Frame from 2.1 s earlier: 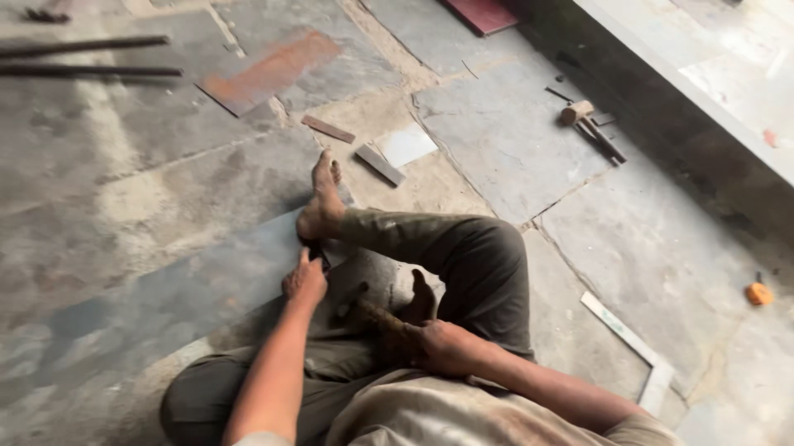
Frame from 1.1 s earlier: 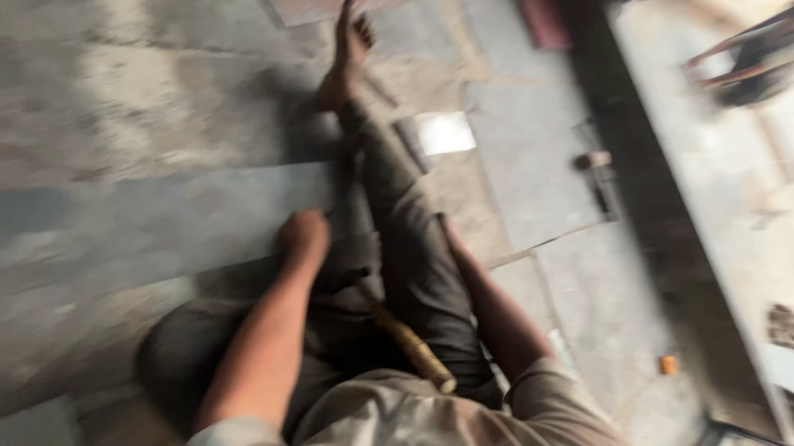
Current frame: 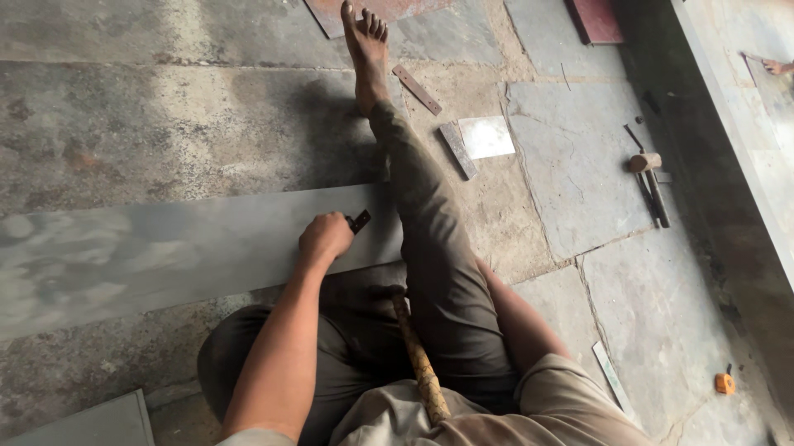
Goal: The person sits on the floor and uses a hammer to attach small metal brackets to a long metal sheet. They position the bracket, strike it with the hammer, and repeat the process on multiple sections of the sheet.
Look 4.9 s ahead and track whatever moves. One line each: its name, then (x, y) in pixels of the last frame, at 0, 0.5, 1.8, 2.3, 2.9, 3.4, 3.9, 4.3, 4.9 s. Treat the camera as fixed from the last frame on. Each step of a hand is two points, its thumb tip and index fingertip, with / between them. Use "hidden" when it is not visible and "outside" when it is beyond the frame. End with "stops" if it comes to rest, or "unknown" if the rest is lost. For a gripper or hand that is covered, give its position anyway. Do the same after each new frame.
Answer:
ball-peen hammer with wooden handle: (417, 356) (417, 356) (417, 356) (433, 343) (426, 184) (389, 207) (384, 207) (416, 256) (414, 267)
long metal sheet: (186, 250) (401, 232) (513, 228) stops
small brown bracket plate with holes: (359, 223) (323, 178) (385, 227) (385, 227) (374, 224) (370, 220) (372, 225) stops
short steel punch: hidden hidden (349, 240) (342, 237) hidden hidden hidden (351, 224) (360, 221)
left hand: (341, 229)/(339, 229) (325, 190)/(308, 191) (359, 242)/(344, 239) (351, 245)/(334, 241) (372, 259)/(368, 240) (378, 257)/(379, 265) (364, 246)/(363, 249) (340, 231)/(355, 222) (345, 223)/(360, 211)
right hand: (425, 229)/(417, 244) (603, 219)/(659, 212) (550, 298)/(552, 298) (412, 335)/(399, 297) (423, 211)/(433, 178) (402, 229)/(398, 198) (397, 227)/(393, 198) (422, 264)/(431, 260) (414, 277)/(421, 268)

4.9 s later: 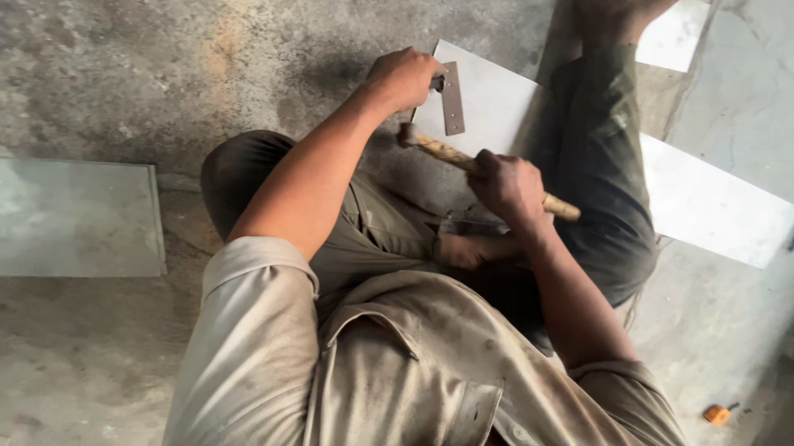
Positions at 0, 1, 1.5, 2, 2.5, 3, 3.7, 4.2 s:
ball-peen hammer with wooden handle: (474, 167) (428, 232) stops
long metal sheet: (614, 167) (611, 164) (625, 155) (615, 153) stops
short steel punch: (438, 83) (405, 86) (411, 81) (424, 66) (428, 83) (429, 88) hidden hidden
left hand: (419, 78)/(444, 69) (421, 106)/(402, 90) (419, 95)/(396, 82) (432, 84)/(425, 53) (431, 96)/(432, 69) (430, 113)/(438, 73) (433, 108)/(439, 68) (435, 107)/(440, 70)
right hand: (469, 178)/(482, 172) (479, 158)/(558, 118) (476, 149)/(505, 114) (438, 128)/(451, 102) (440, 143)/(457, 98) (445, 141)/(458, 93) stops

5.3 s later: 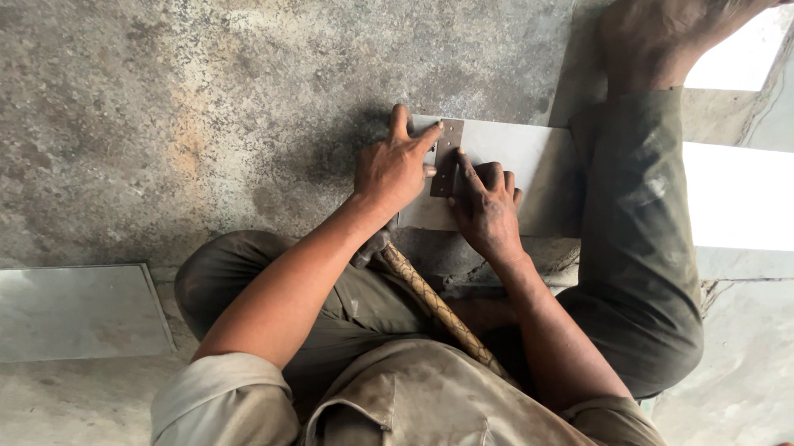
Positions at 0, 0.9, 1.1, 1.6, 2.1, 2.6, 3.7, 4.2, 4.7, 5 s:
ball-peen hammer with wooden handle: (432, 302) (432, 302) (432, 302) (432, 302) (431, 340) (421, 364) (424, 333) (418, 307) (410, 281) (412, 285)
small brown bracket plate with holes: (447, 157) (446, 158) (446, 158) (446, 156) (450, 174) (453, 180) (449, 161) stops
left hand: (433, 170)/(436, 127) (431, 173)/(435, 125) (433, 170)/(438, 124) (429, 156)/(435, 114) (444, 170)/(454, 111) (448, 174)/(461, 115) (432, 117)/(451, 97) (433, 126)/(445, 103) (440, 161)/(438, 97) (445, 152)/(436, 100)
right hand: (453, 204)/(460, 152) (452, 205)/(459, 150) (451, 204)/(459, 149) (451, 203)/(460, 152) (448, 400)/(453, 345) (438, 429)/(435, 367) (444, 394)/(438, 330) (434, 370)/(436, 313) (420, 334)/(429, 284) (420, 341)/(421, 293)

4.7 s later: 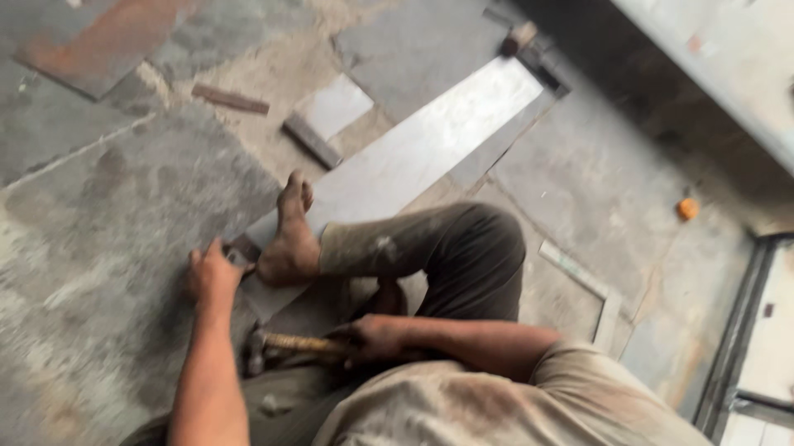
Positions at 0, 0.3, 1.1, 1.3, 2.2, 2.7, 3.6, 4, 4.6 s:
ball-peen hammer with wooden handle: (313, 346) (312, 344) (301, 307) (299, 299) (349, 281) (304, 234) (296, 232) (328, 201) (294, 232)
short steel punch: (233, 255) (227, 251) (83, 255) (84, 256) (94, 244) (183, 231) (221, 228) (226, 226) (223, 232)
left hand: (257, 262)/(220, 234) (251, 253)/(216, 235) (94, 242)/(79, 235) (96, 236)/(85, 236) (111, 230)/(90, 230) (195, 222)/(188, 220) (233, 228)/(220, 225) (237, 227)/(213, 216) (238, 232)/(228, 237)
right hand: (349, 370)/(329, 335) (351, 373)/(326, 345) (300, 333)/(299, 310) (307, 331)/(300, 311) (314, 316)/(320, 304) (314, 297)/(317, 287) (324, 281)/(329, 283) (335, 259)/(330, 257) (324, 273)/(329, 278)

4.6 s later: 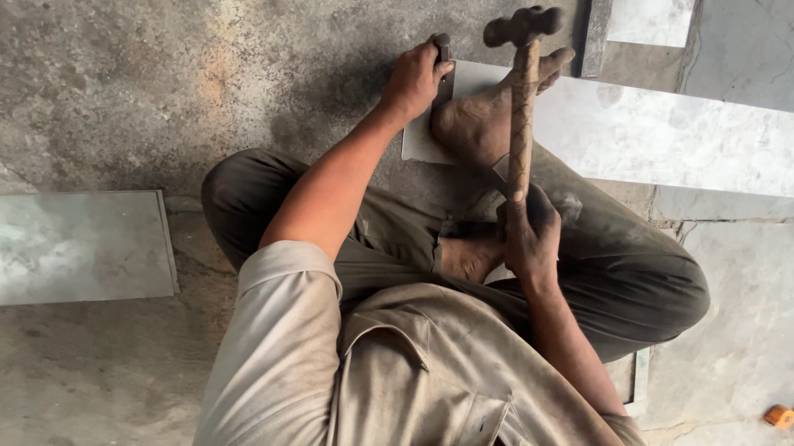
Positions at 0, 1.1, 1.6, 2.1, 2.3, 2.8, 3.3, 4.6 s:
ball-peen hammer with wooden handle: (522, 121) (485, 146) (454, 234) (464, 248) stops
small brown bracket plate with holes: (444, 92) (444, 92) (444, 92) (444, 92) (442, 93) (441, 86) (441, 111) (441, 118)
short steel punch: (442, 48) (447, 64) (413, 40) (410, 99) (431, 107) (426, 112) (426, 129) (427, 137)
left hand: (453, 61)/(440, 57) (458, 67)/(466, 55) (425, 5)/(426, 27) (423, 113)/(410, 104) (434, 110)/(437, 88) (411, 97)/(444, 85) (428, 132)/(436, 121) (417, 129)/(430, 133)
right hand: (516, 189)/(503, 191) (490, 215)/(493, 214) (465, 288)/(475, 249) (483, 262)/(483, 236) (471, 161)/(473, 144) (445, 151)/(468, 117) (442, 157)/(446, 129) (443, 153)/(445, 147)

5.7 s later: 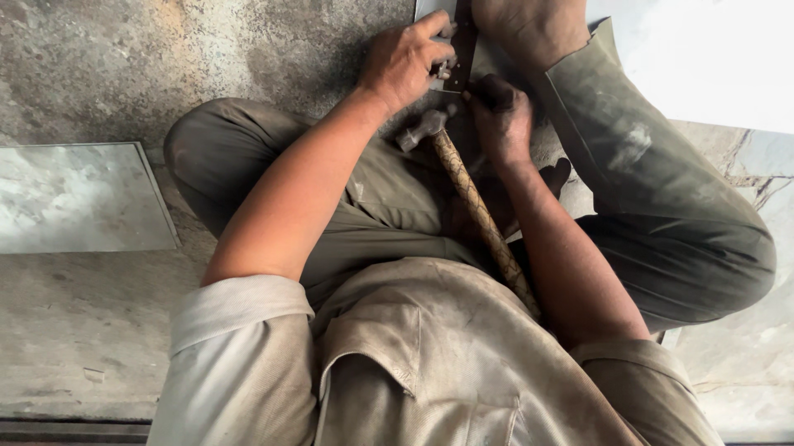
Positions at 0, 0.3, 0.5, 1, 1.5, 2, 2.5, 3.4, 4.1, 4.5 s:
ball-peen hammer with wooden handle: (478, 208) (478, 208) (478, 208) (478, 208) (478, 208) (478, 208) (478, 208) (470, 194) (588, 170) (550, 160)
small brown bracket plate with holes: (462, 50) (463, 42) (464, 45) (465, 44) (465, 43) (463, 42) (458, 56) (458, 31) stops
short steel punch: (442, 71) (442, 71) (444, 72) (445, 72) (444, 69) (443, 67) (446, 57) (393, 22) (449, 54) (448, 48)
left hand: (438, 57)/(448, 62) (426, 52)/(450, 59) (433, 53)/(447, 62) (434, 53)/(450, 62) (433, 57)/(447, 62) (426, 49)/(453, 55) (461, 55)/(470, 31) (409, 18)/(406, 1) (461, 70)/(457, 44) (457, 66)/(451, 33)
right hand: (468, 97)/(471, 90) (467, 96)/(468, 87) (467, 96)/(471, 88) (469, 95)/(472, 81) (467, 94)/(472, 85) (464, 94)/(466, 82) (478, 91)/(467, 61) (480, 250)/(485, 203) (519, 251)/(574, 221) (509, 243)/(556, 205)

